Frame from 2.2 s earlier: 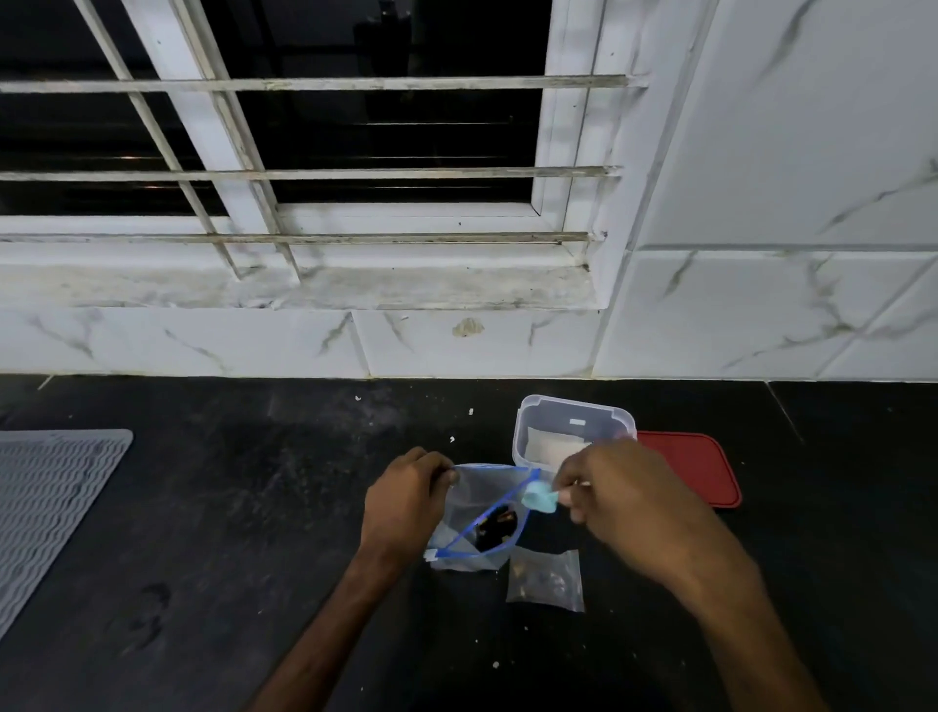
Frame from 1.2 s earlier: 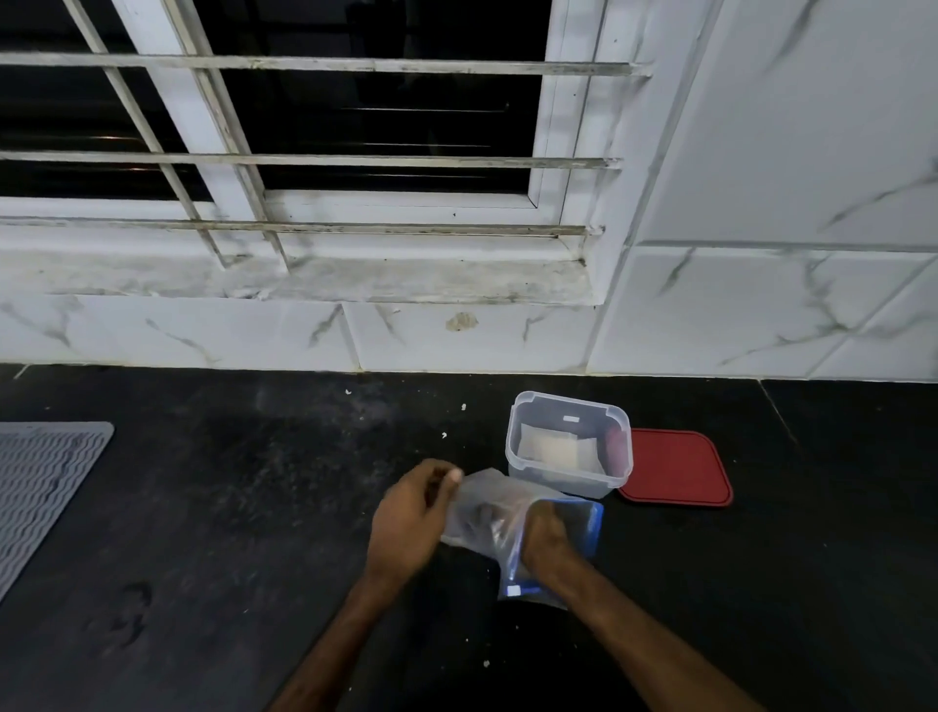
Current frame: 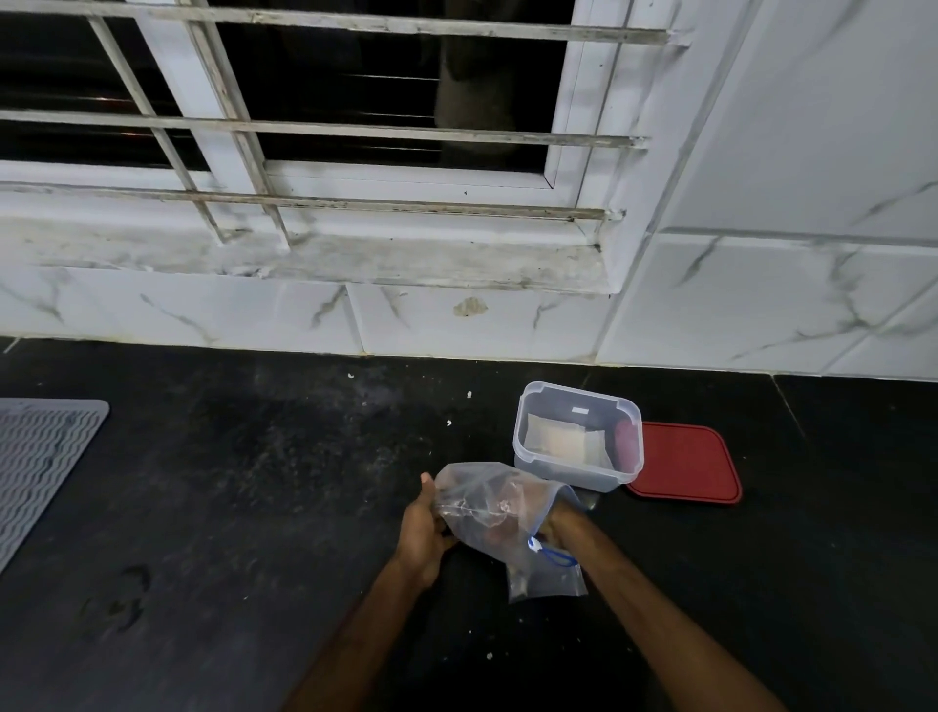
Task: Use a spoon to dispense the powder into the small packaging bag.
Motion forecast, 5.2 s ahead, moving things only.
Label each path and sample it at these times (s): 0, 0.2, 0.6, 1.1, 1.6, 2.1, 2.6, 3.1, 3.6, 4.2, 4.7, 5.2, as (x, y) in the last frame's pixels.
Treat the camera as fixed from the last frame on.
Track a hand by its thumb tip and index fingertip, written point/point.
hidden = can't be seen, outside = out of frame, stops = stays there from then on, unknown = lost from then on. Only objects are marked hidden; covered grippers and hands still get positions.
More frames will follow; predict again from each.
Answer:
large clear zip bag with blue seal: (501, 514) (499, 510) (494, 514) (477, 510) (449, 506) (433, 479) (440, 514) stops
light blue measuring spoon: hidden hidden hidden hidden (492, 499) (501, 487) (523, 490) (603, 538) (617, 536) (612, 548) (589, 544) (594, 555)
small clear packaging bag: (547, 583) (547, 583) (547, 583) (547, 583) (547, 583) (547, 583) (547, 583) (600, 598) (591, 576) (577, 556) (572, 554) (582, 563)
left hand: (428, 475)/(464, 487) (445, 489)/(464, 490) (411, 479)/(452, 484) (418, 490)/(436, 492) (389, 489)/(404, 490) (364, 465)/(375, 465) (402, 435)/(393, 429) (607, 540)/(586, 569) (614, 560)/(571, 564) (569, 545)/(565, 562) (562, 546)/(558, 558) (568, 553)/(569, 559)
right hand: (486, 497)/(497, 506) (529, 505)/(537, 519) (522, 479)/(529, 472) (492, 496)/(491, 504) (511, 507)/(500, 503) (524, 496)/(510, 493) (545, 500)/(533, 494) (628, 556)/(611, 547) (641, 552)/(626, 544) (640, 564)/(623, 556) (614, 557)/(599, 550) (619, 570)/(604, 563)

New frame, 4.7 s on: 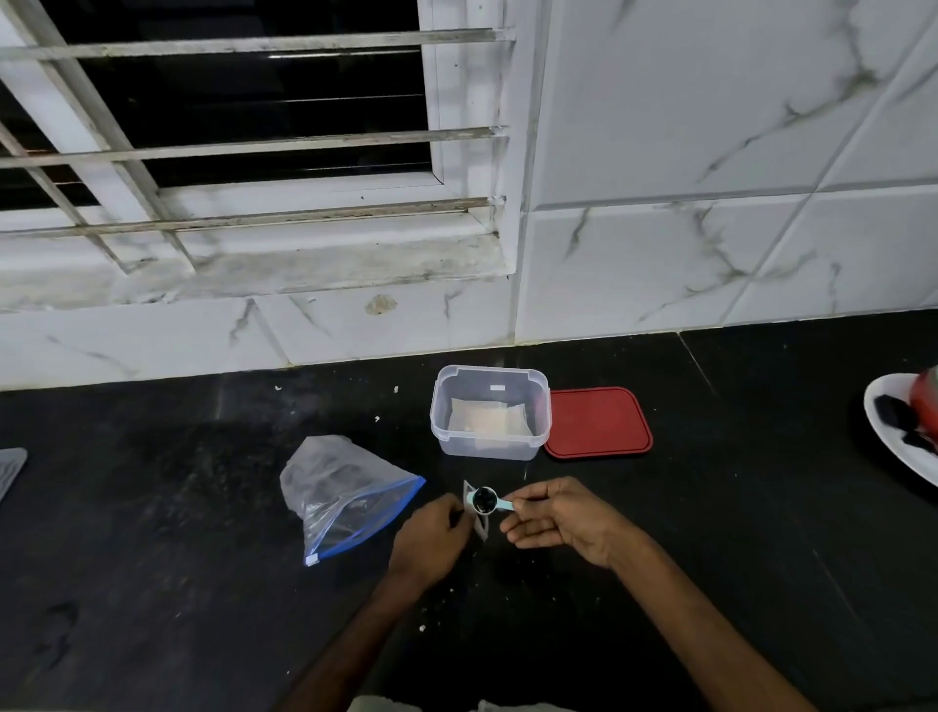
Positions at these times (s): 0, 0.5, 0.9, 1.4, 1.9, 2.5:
light blue measuring spoon: (491, 502) (498, 512) (498, 510) (479, 490) (523, 455) (560, 480)
small clear packaging bag: (476, 514) (484, 520) (488, 520) (473, 504) (481, 506) (511, 542)
left hand: (473, 509)/(470, 522) (478, 515)/(479, 520) (481, 512)/(481, 519) (460, 501)/(466, 508) (478, 500)/(474, 506) (492, 515)/(487, 516)
right hand: (513, 510)/(502, 506) (520, 521)/(509, 518) (515, 510)/(505, 509) (513, 521)/(484, 484) (546, 472)/(534, 460) (574, 506)/(567, 509)

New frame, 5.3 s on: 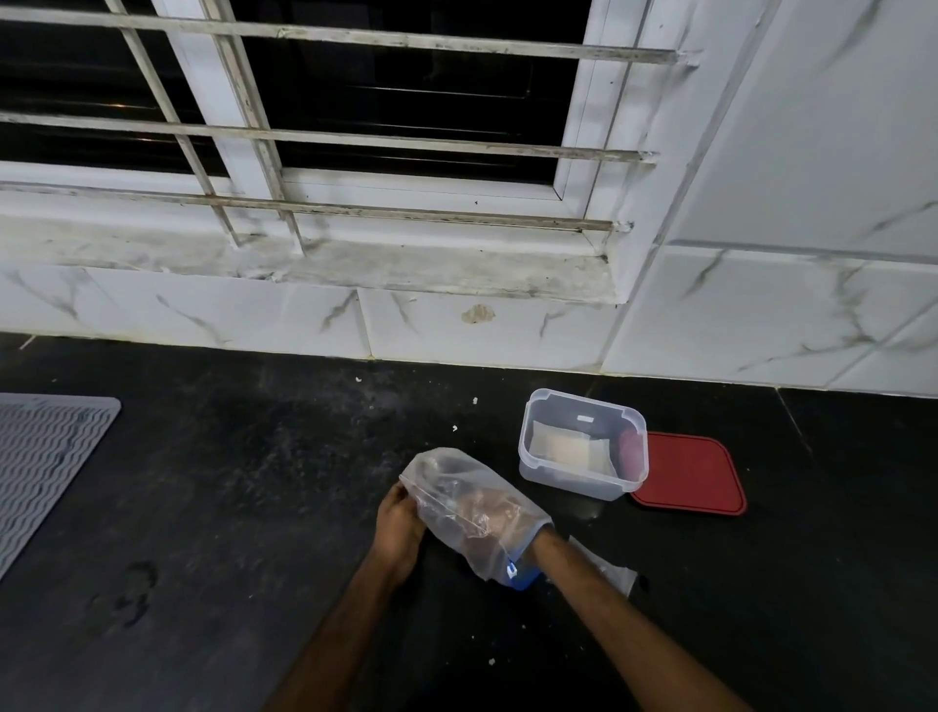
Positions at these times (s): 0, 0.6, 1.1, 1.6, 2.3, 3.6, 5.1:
large clear zip bag with blue seal: (473, 514) (466, 508) (438, 483) (418, 477) (393, 498) stops
light blue measuring spoon: hidden hidden (466, 471) (496, 481) (551, 504) (640, 562) (614, 551)
small clear packaging bag: (607, 570) (607, 570) (607, 570) (607, 570) (607, 570) (625, 573) (617, 587)
left hand: (425, 493)/(432, 482) (424, 490)/(435, 483) (394, 492)/(400, 482) (369, 486)/(375, 477) (459, 458)/(454, 456) (603, 553)/(607, 556) (594, 559)/(595, 560)

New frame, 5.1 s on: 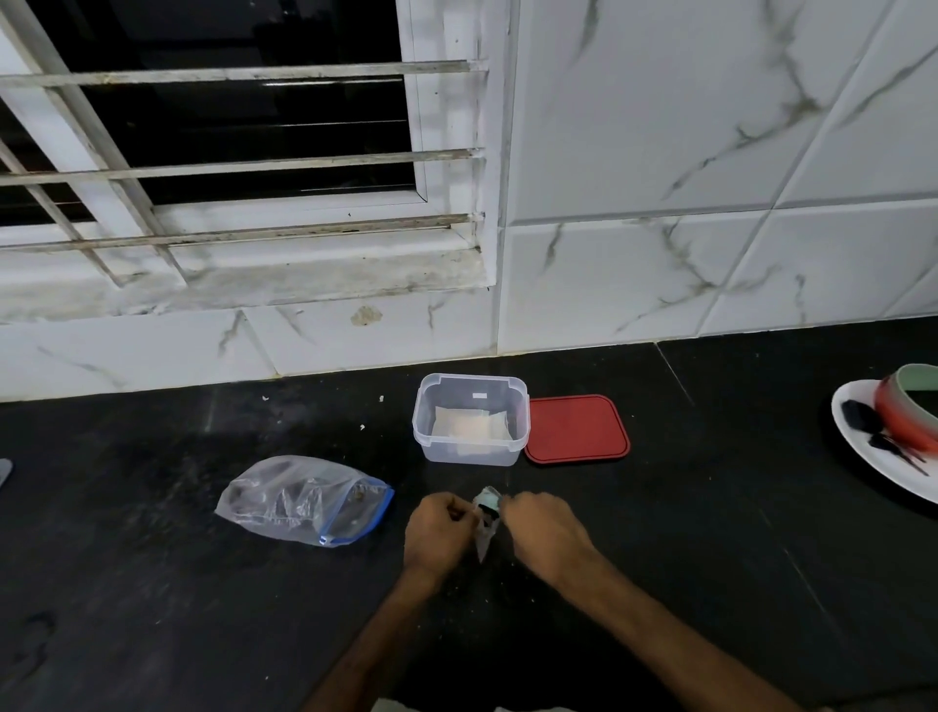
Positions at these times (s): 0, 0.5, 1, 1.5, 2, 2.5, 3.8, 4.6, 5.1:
light blue measuring spoon: (491, 501) (469, 491) (497, 532) (477, 468) (463, 454) (478, 455) (488, 364) (456, 373) (466, 364)
small clear packaging bag: (485, 527) (452, 515) (441, 513) (444, 511) (444, 506) (445, 498) (448, 409) (434, 413) (444, 399)
left hand: (476, 512)/(477, 513) (441, 504)/(441, 502) (431, 502)/(431, 501) (431, 503)/(432, 502) (437, 492)/(441, 495) (438, 482)/(436, 486) (423, 398)/(419, 393) (417, 395)/(421, 391) (435, 379)/(438, 377)
right hand: (516, 535)/(507, 513) (489, 503)/(484, 497) (522, 546)/(512, 535) (480, 500)/(479, 483) (458, 478)/(452, 466) (464, 479)/(456, 464) (463, 378)/(461, 381) (437, 383)/(444, 368) (439, 370)/(457, 368)

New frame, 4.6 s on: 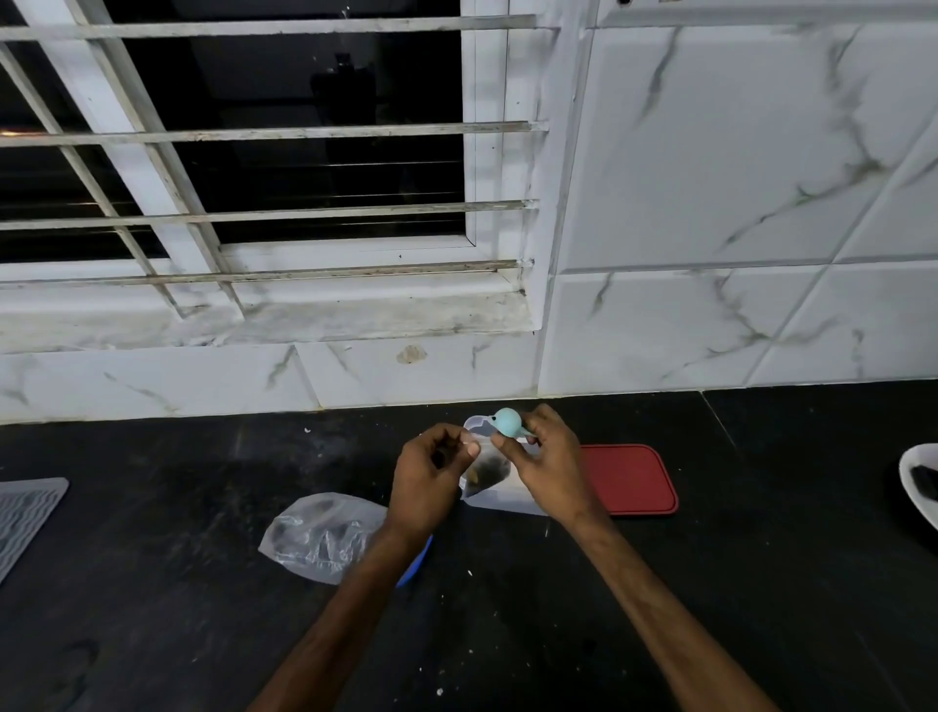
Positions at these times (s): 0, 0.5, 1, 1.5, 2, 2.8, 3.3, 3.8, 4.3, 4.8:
light blue measuring spoon: (510, 424) (521, 416) (534, 493) (532, 467) (497, 425) (400, 549) (415, 557) stops
small clear packaging bag: (487, 464) (498, 450) (448, 448) (464, 464) (470, 461) (378, 453) (430, 455) (431, 437) (454, 425) (435, 428)
left hand: (471, 445)/(475, 441) (491, 430)/(492, 427) (431, 428)/(433, 430) (449, 447)/(456, 441) (461, 441)/(460, 439) (365, 433)/(360, 434) (417, 434)/(416, 431) (416, 420)/(412, 416) (441, 414)/(437, 409) (423, 416)/(419, 412)
right hand: (491, 434)/(498, 418) (494, 421)/(511, 419) (546, 503)/(528, 520) (528, 488)/(516, 485) (479, 435)/(481, 428) (411, 551)/(418, 555) (456, 493)/(461, 498) (509, 472)/(497, 445) (515, 465)/(507, 456) (519, 461)/(510, 462)

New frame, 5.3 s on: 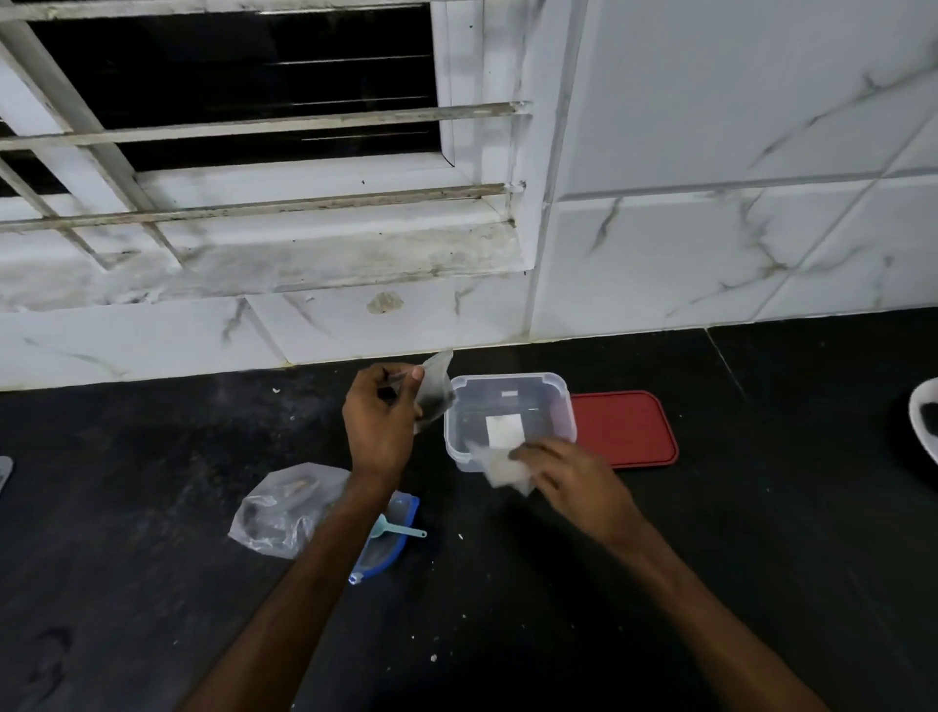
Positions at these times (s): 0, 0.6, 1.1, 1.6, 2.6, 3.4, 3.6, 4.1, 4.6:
small clear packaging bag: (432, 389) (465, 408) (491, 421) (488, 403) (483, 410) (471, 418) (471, 418) hidden hidden
bunch of small clear packaging bags: (503, 467) (513, 517) (528, 520) stops
small clear packaging bag: hidden hidden (507, 515) (507, 515) (507, 515) (499, 474) (474, 475) (437, 436) (425, 428)
clear plastic container: (510, 420) (510, 420) (510, 420) (510, 420) (495, 403) stops
left hand: (414, 371)/(405, 367) (450, 391)/(444, 387) (481, 392)/(482, 391) (466, 383)/(467, 384) (448, 421)/(441, 429) (436, 430)/(434, 432) (467, 444)/(464, 454) (407, 447)/(413, 457) (417, 429)/(424, 433)
right hand: (534, 480)/(514, 452) (519, 542)/(517, 479) (487, 393)/(490, 389) (494, 386)/(491, 375) (504, 380)/(508, 377) (518, 475)/(526, 480) (469, 453)/(486, 467) (409, 465)/(423, 462) (428, 431)/(423, 434)

